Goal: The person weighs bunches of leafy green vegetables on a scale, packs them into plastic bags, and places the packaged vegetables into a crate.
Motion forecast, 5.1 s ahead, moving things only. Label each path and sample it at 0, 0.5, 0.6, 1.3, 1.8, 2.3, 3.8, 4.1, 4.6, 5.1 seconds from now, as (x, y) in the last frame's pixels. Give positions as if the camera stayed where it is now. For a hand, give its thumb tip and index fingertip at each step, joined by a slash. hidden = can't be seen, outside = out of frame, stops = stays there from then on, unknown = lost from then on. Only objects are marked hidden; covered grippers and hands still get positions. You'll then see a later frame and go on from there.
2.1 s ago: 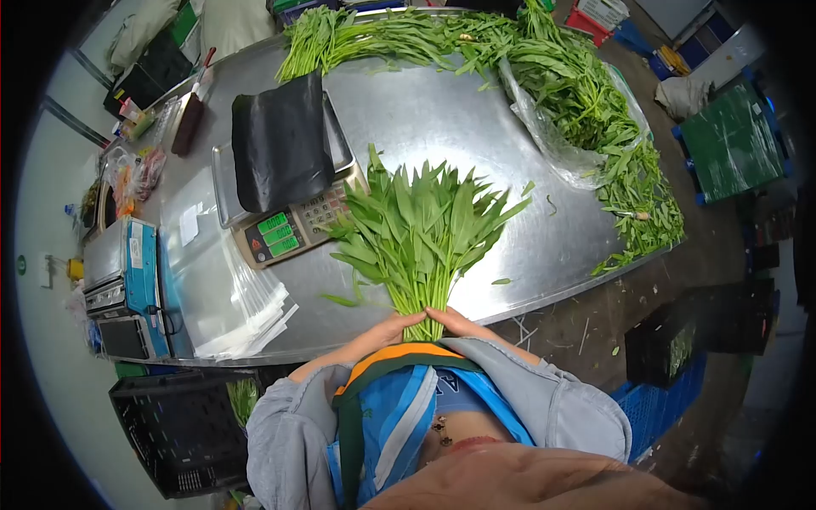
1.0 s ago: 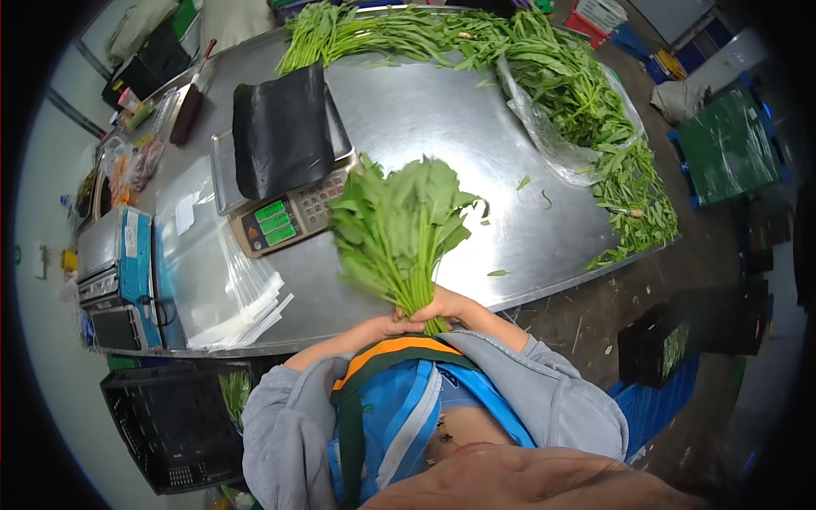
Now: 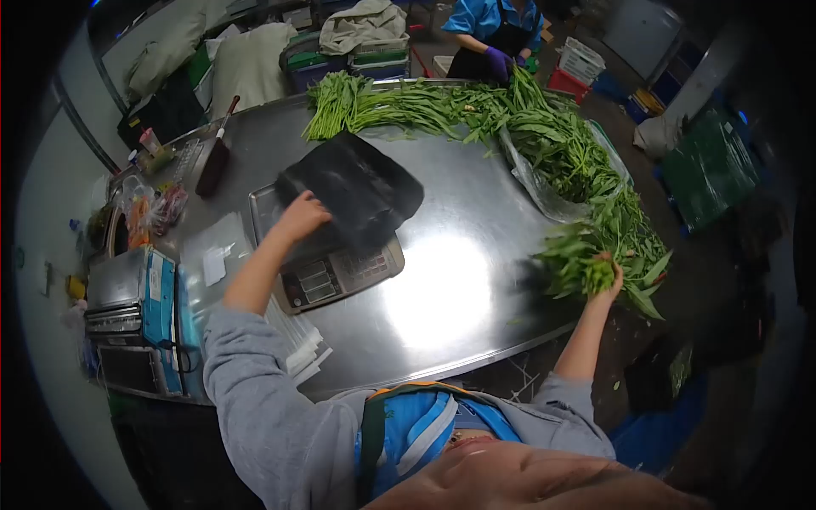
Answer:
bunch of leafy greens: (584, 265) (336, 143) (311, 217) stops
black plastic sheet: (353, 189) (326, 210) (331, 197) (335, 191) (354, 188) stops
bunch of leafy greens: hidden hidden hidden hidden (457, 189) (457, 189) (469, 186) (470, 190) (470, 243) (471, 275)
left hand: (322, 221)/(321, 223) (317, 250)/(324, 245) (322, 258)/(326, 251) (330, 258)/(331, 248) (377, 292)/(379, 283) (347, 245)/(350, 209) (385, 313)/(387, 307) (385, 313)/(388, 308) (413, 284)/(437, 292) (461, 322)/(464, 319)
right hand: (615, 263)/(608, 254) (369, 209)/(366, 182) (364, 227)/(353, 202) (361, 179)/(359, 162) (433, 219)/(432, 216) (376, 209)/(377, 206) (427, 186)/(429, 159) (432, 190)/(428, 179) (451, 301)/(433, 299) (459, 327)/(453, 324)

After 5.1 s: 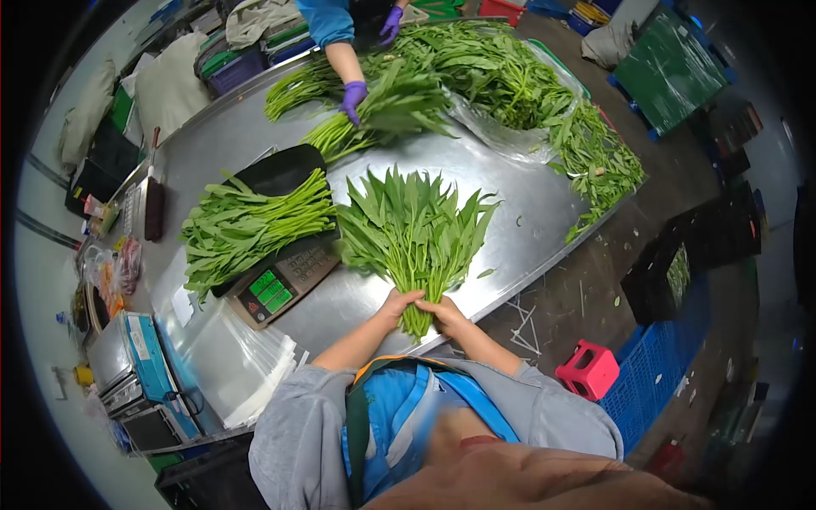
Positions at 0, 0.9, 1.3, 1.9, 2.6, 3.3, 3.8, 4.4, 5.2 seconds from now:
bunch of leafy greens: (255, 227) (255, 227) (255, 227) (255, 227) (255, 227) (255, 227) (321, 259) (385, 319) (408, 353)
black plastic sheet: (278, 185) (278, 185) (278, 185) (278, 185) (278, 185) (274, 183) (286, 207) (286, 258) (348, 330)
bunch of leafy greens: (416, 245) (414, 238) (405, 234) (394, 241) stops
small bunch of leafy greens: hidden (475, 235) (475, 236) (444, 275) (225, 225) (219, 227) hidden hidden hidden
left hand: (422, 294)/(426, 288) (433, 277)/(439, 275) (443, 275)/(441, 267) (378, 317)/(370, 305) (313, 356)/(311, 348) (205, 285)/(189, 269) (216, 259)/(217, 251) (311, 313)/(295, 301) (241, 396)/(239, 393)
right hand: (421, 301)/(416, 297) (453, 287)/(451, 280) (461, 283)/(459, 274) (448, 336)/(445, 328) (301, 224)/(281, 213) (347, 304)/(340, 294) (342, 247)/(337, 245) (326, 343)/(303, 277) (364, 410)/(350, 370)

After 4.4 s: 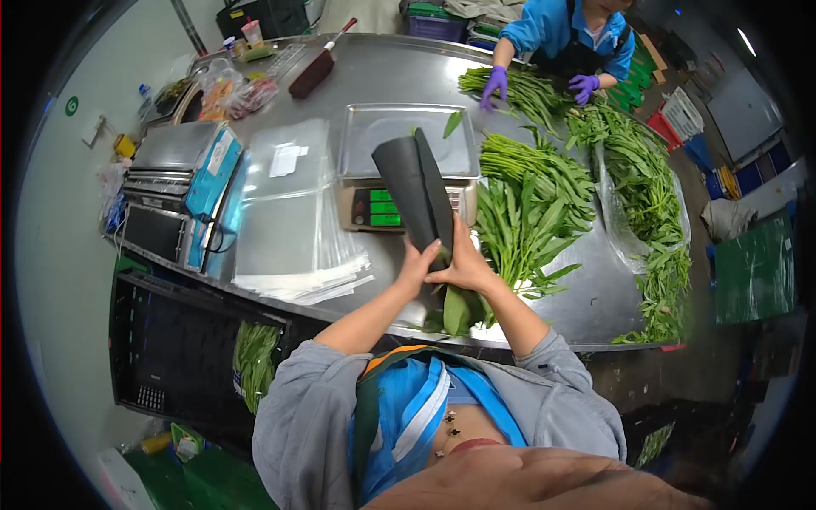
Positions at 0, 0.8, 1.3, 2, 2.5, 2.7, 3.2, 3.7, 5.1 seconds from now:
bunch of leafy greens: (453, 300) (443, 340) (436, 368) (402, 364) (351, 314) (340, 296) (328, 291) (266, 187) (278, 205)
black plastic sheet: (418, 194) (415, 287) (366, 307) (346, 280) (326, 269) (306, 261) (295, 261) (299, 221) (427, 104)
clear plastic bag: hidden (281, 212) (278, 212) (272, 232) (284, 217) (281, 216) (310, 281) (276, 239) (275, 215)
left hand: (435, 244)/(418, 227) (278, 268)/(279, 264) (313, 257)/(317, 252) (260, 267)/(266, 262) (288, 269)/(294, 269) (275, 268)/(275, 279) (282, 326)/(287, 329) (179, 214)/(192, 235) (172, 210)/(205, 211)
right hand: (432, 274)/(459, 212) (395, 355)/(420, 312) (370, 363)/(359, 336) (337, 340)/(343, 303) (336, 241)/(350, 224) (331, 238)/(343, 243) (363, 298)/(364, 292) (224, 219)/(223, 205) (420, 188)/(418, 172)

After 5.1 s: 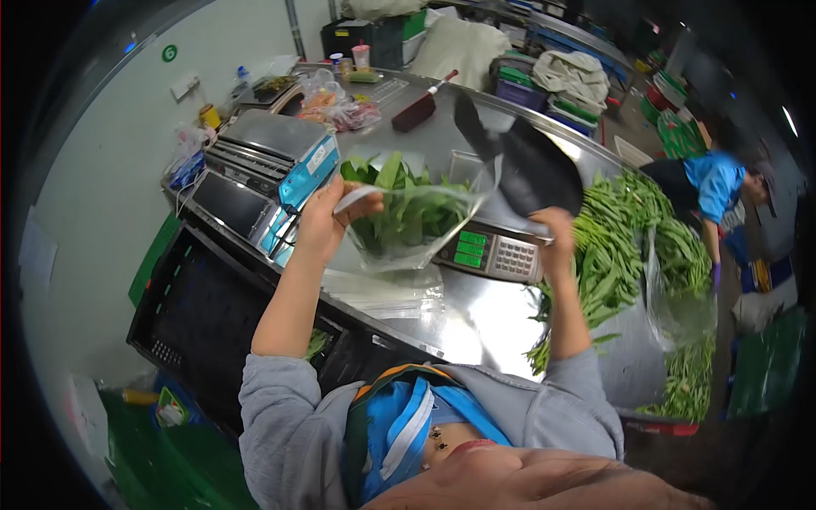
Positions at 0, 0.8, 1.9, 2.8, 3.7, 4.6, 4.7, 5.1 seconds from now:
bunch of leafy greens: (402, 214) (378, 277) (382, 319) (379, 315) (381, 302) (224, 321) (243, 344) (263, 359)
black plastic sheet: (529, 166) (486, 184) stops
clear plastic bag: (408, 219) (379, 287) (384, 327) (381, 323) (378, 303) (220, 322) (239, 345) (260, 359)
left hand: (333, 175)/(365, 189) (318, 352)/(340, 367) (357, 395)/(363, 393) (337, 401)/(340, 396) (368, 328)/(355, 311) (232, 377)/(222, 367) (247, 390)/(242, 372) (239, 362)/(231, 359)
right hand: (532, 230)/(537, 216) (437, 250)/(435, 242) (438, 440)/(442, 434) (486, 454)/(482, 441) (406, 332)/(415, 310) (282, 325)/(278, 308) (291, 338)/(286, 325) (332, 342)/(333, 331)

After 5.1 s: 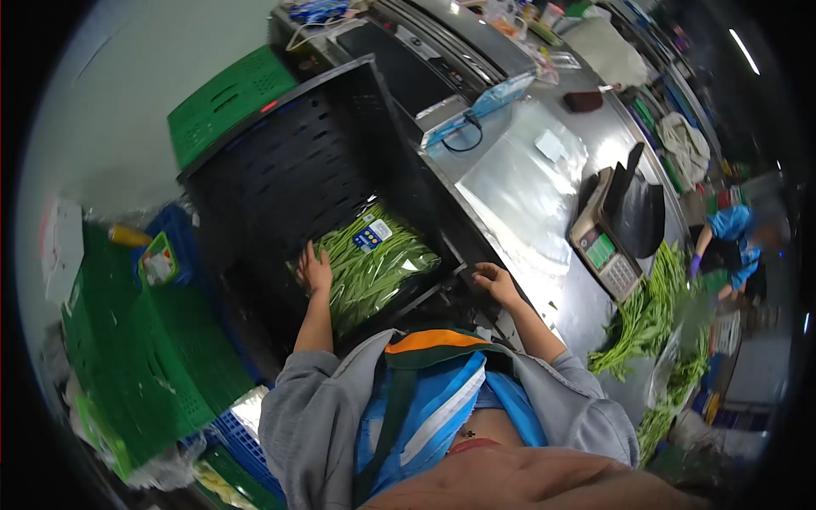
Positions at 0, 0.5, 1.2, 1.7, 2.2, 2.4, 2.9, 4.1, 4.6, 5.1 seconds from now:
bunch of leafy greens: (367, 261) (377, 260) (389, 258) (440, 260) stops
black plastic sheet: (635, 210) (635, 210) (635, 210) (635, 210) (635, 210) (635, 210) (635, 210) (635, 210) (635, 210) (651, 227)
bunch of leafy greens: (634, 331) (634, 331) (634, 331) (634, 331) (636, 342) (638, 343) (630, 340) (631, 345) (630, 414) (683, 397)
clear plastic bag: (367, 261) (378, 259) (390, 259) (440, 260) stops
left hand: (323, 251)/(311, 243) (391, 254)/(382, 230) (402, 257)/(400, 247) (602, 344)/(598, 340) (616, 356)/(609, 355) (617, 356)/(611, 357) (615, 356)/(608, 352) (599, 380)/(594, 382) (610, 341)/(607, 338) (648, 232)/(650, 235)
right hand: (477, 278)/(477, 266) (499, 319)/(501, 310) (566, 351)/(569, 346) (612, 372)/(609, 369) (612, 368)/(620, 364) (614, 365)/(621, 364) (635, 395)/(633, 394) (620, 369)/(620, 359) (619, 458)/(619, 456) (671, 395)/(672, 389)

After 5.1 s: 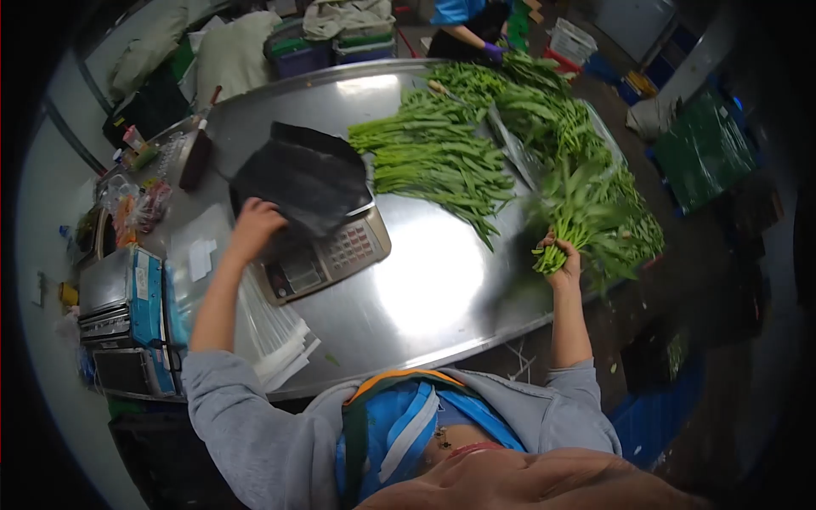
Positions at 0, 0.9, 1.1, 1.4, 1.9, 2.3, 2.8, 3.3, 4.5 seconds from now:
black plastic sheet: (301, 178) (327, 181) stops
bunch of leafy greens: (580, 223) (297, 200) stops
bunch of leafy greens: (440, 176) (440, 176) (440, 176) (439, 163) (445, 173) (450, 172) (454, 222) (459, 233) (418, 236)
left hand: (268, 229)/(278, 221) (322, 262)/(324, 254) (358, 303)/(361, 298) (362, 303)/(365, 299) (363, 302)/(365, 297) (362, 302)/(365, 298) (396, 267)/(390, 252) (451, 287)/(452, 269) (411, 302)/(409, 298)
right hand: (562, 239)/(556, 229) (370, 178)/(379, 141) (409, 189)/(401, 162) (403, 175)/(389, 139) (408, 185)/(393, 151) (416, 168)/(402, 157) (441, 261)/(424, 253) (449, 277)/(448, 271) (478, 216)/(482, 210)

